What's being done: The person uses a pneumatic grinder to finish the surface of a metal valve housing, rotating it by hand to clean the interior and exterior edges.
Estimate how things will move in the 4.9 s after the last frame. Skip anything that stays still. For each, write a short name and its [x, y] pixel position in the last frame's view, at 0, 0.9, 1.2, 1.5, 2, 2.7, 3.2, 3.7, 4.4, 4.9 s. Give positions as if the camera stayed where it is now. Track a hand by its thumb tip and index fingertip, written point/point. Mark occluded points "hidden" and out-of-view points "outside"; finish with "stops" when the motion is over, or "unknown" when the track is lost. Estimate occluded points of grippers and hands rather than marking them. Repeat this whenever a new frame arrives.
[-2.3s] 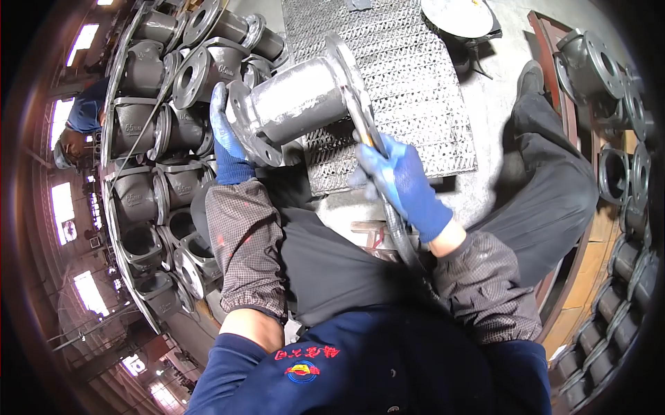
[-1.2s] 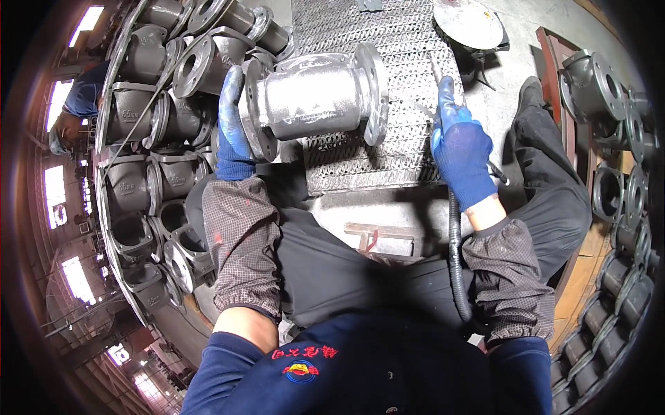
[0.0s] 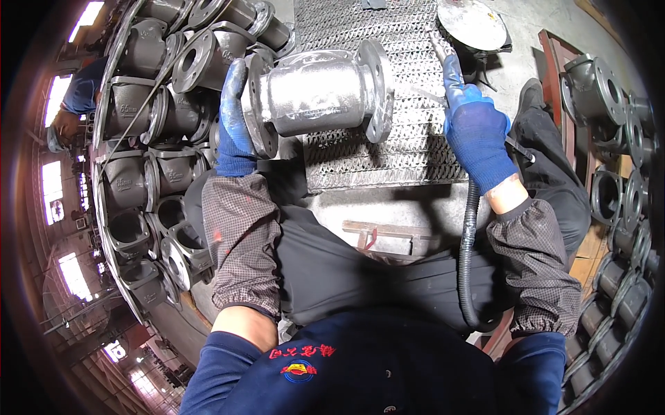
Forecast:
gray flanged valve housing: [317, 95] [318, 94] [318, 94] [311, 85] [320, 129] [328, 133] [327, 131] [333, 130] [356, 122] [376, 106]
pneumatic grinder with hose: [447, 73] [421, 95] [416, 88] [398, 114] [388, 95] [386, 174] [379, 165] [377, 150] [466, 137] [485, 141]
thin metal scraper tool: [473, 124] [430, 75] [431, 71] [404, 57] [400, 66] [406, 161] [381, 262] [387, 252] [500, 155] [511, 150]
left hand: [235, 66]/[267, 54] [235, 63]/[266, 53] [237, 61]/[266, 53] [228, 77]/[262, 54] [244, 101]/[258, 95] [255, 107]/[276, 102] [253, 106]/[273, 100] [255, 107]/[283, 101] [302, 111]/[293, 82] [336, 61]/[344, 34]
right hand: [461, 100]/[452, 56] [398, 80]/[411, 78] [404, 83]/[409, 75] [385, 67]/[381, 67] [382, 83]/[381, 88] [384, 190]/[382, 169] [380, 162]/[363, 157] [375, 163]/[367, 158] [464, 150]/[451, 129] [488, 146]/[478, 127]

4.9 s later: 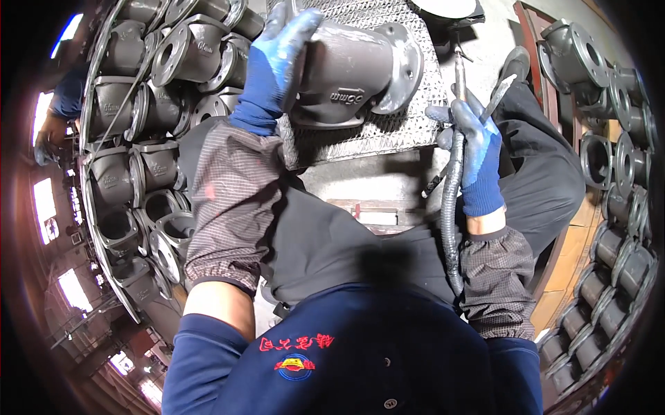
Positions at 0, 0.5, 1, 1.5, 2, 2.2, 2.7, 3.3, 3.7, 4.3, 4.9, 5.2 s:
gray flanged valve housing: [345, 73] [319, 55] [306, 57] [312, 62] [308, 59] [311, 58] [301, 60] [315, 58] [326, 43] [326, 38] [332, 36] [336, 35]
pneumatic grinder with hose: [460, 102] [390, 106] [368, 76] [373, 65] [430, 74] [431, 72] [394, 111] [371, 102] [369, 86] [340, 75] [348, 64] [356, 68]
thin metal scraper tool: [488, 109] [418, 117] [397, 83] [403, 69] [457, 59] [456, 58] [409, 97] [394, 101] [402, 78] [348, 54] [361, 42] [366, 49]
left hand: [304, 35]/[310, 9] outside [238, 6]/[253, 4] [238, 16]/[255, 7] [240, 6]/[254, 2] [245, 2]/[260, 1] [231, 13]/[240, 8] [237, 10]/[251, 3] outside outside outside outside
right hand: [462, 105]/[453, 90] [394, 119]/[389, 102] [367, 80]/[356, 74] [374, 70]/[357, 74] [444, 82]/[424, 73] [442, 81]/[425, 73] [400, 116]/[389, 117] [372, 113]/[368, 100] [372, 98]/[366, 87] [342, 80]/[347, 87] [350, 66]/[347, 64] [358, 69]/[352, 62]

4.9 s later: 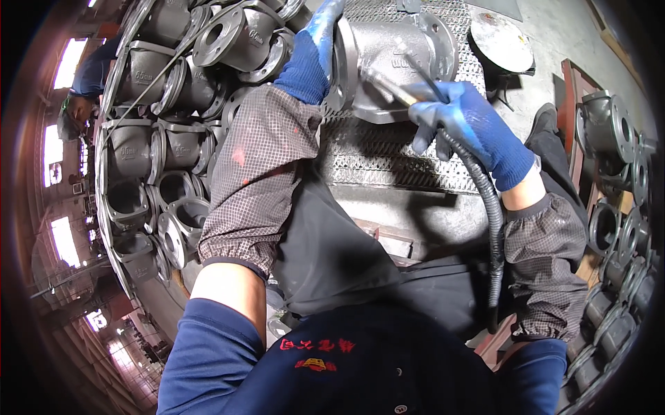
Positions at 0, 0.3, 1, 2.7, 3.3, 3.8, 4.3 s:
gray flanged valve housing: [393, 62] [398, 63] [395, 66] [376, 154] [358, 160] [412, 161] [440, 111]
pneumatic grinder with hose: [410, 102] [415, 106] [424, 101] [436, 100] [434, 124] [484, 138] [497, 124]
thin metal scraper tool: [428, 83] [429, 89] [441, 90] [471, 79] [471, 117] [512, 133] [519, 121]
left hand: outside outside outside [329, 121]/[338, 99] [331, 107]/[339, 83] [404, 96]/[413, 72] [448, 39]/[446, 30]
right hand: [415, 106]/[407, 100] [419, 109]/[410, 97] [430, 106]/[418, 89] [433, 113]/[420, 104] [429, 132]/[424, 126] [487, 137]/[475, 129] [498, 118]/[485, 112]

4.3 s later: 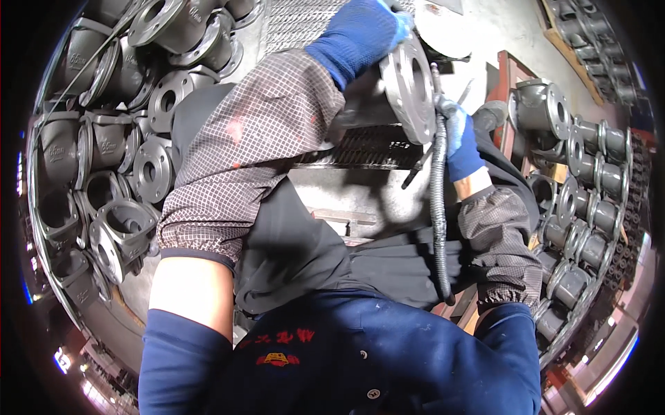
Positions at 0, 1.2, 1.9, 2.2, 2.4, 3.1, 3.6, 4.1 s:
gray flanged valve housing: [384, 91] [568, 165] [559, 171] [555, 170] [557, 176] [566, 170] [568, 164] [544, 151]
pneumatic grinder with hose: [439, 104] [572, 171] [564, 185] [583, 201] [582, 210] [561, 220] [557, 189] [578, 197]
thin metal scraper tool: [460, 102] [586, 186] [577, 192] [594, 212] [592, 224] [572, 222] [569, 192] hidden
left hand: [403, 24]/[400, 17] [538, 114]/[544, 107] [531, 130]/[522, 136] [537, 144]/[531, 139] [548, 146]/[538, 146] [534, 191]/[550, 188] [545, 193]/[558, 169] [535, 188]/[544, 173]
right hand: [440, 98]/[427, 93] [564, 169]/[563, 161] [563, 181]/[559, 179] [586, 194]/[582, 191] [583, 205]/[579, 200] [560, 210]/[557, 212] [558, 183]/[554, 187] [575, 190]/[576, 179]

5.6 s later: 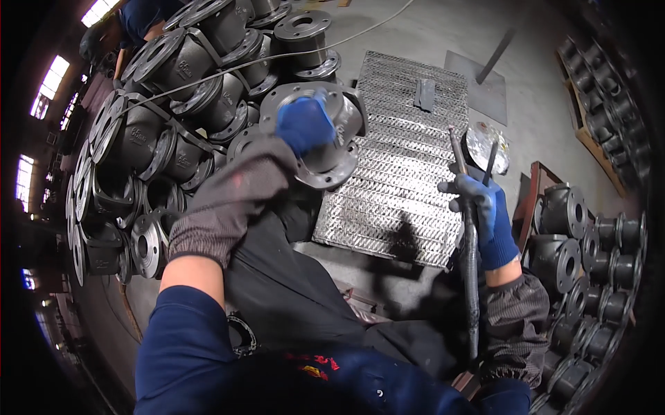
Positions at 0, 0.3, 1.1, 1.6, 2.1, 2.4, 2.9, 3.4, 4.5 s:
gray flanged valve housing: [315, 130] [354, 172] [368, 190] [414, 238] [427, 237] [418, 233] [411, 211] [420, 208] [386, 215]
pneumatic grinder with hose: [462, 176] [473, 187] [452, 179] [469, 208] [486, 208] [481, 195] [469, 185] [507, 197] [442, 248]
thin metal scraper tool: [489, 168] [497, 179] [473, 167] [487, 191] [505, 189] [502, 182] [487, 168] [531, 188] [470, 205]
left hand: [330, 126]/[322, 99] [381, 211]/[383, 163] [351, 147]/[346, 157] [434, 225]/[424, 206] [424, 216]/[421, 200] [386, 190]/[389, 194] [394, 165]/[391, 142] [413, 220]/[398, 159] [339, 202]/[334, 178]
right hand: [469, 177]/[457, 174] [478, 187]/[465, 187] [451, 182]/[446, 178] [466, 201]/[459, 194] [480, 214]/[476, 197] [476, 197]/[475, 191] [464, 195]/[463, 182] [508, 198]/[503, 183] [449, 209]/[446, 208]

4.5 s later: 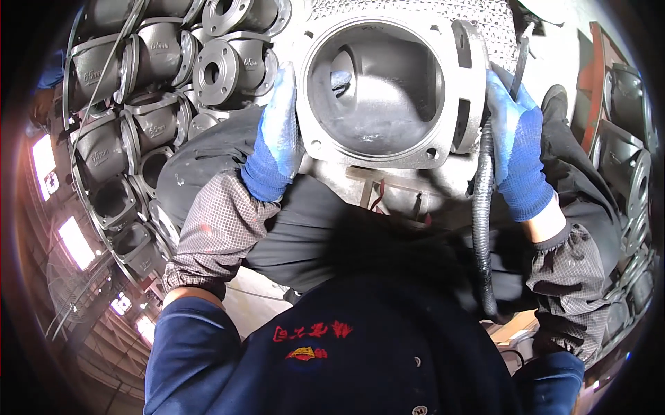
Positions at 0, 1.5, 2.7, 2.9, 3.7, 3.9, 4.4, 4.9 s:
gray flanged valve housing: [384, 93] [384, 47] [336, 76] [347, 95] [318, 109] [323, 107] [330, 104] [325, 107]
pneumatic grinder with hose: [485, 135] [483, 79] [303, 57] [320, 74] [282, 75] [283, 73] [292, 69] [290, 72]
thin metal scraper tool: [521, 64] [510, 50] outside outside outside outside outside outside
left hand: [310, 95]/[297, 64] [289, 14]/[300, 7] [296, 25]/[343, 18] [304, 29]/[348, 36] [282, 53]/[273, 8] [285, 54]/[274, 10] [282, 44]/[282, 6] [268, 35]/[300, 17]
right hand: [487, 72]/[482, 67] [482, 48]/[471, 59] [331, 106]/[319, 49] outside outside outside outside outside

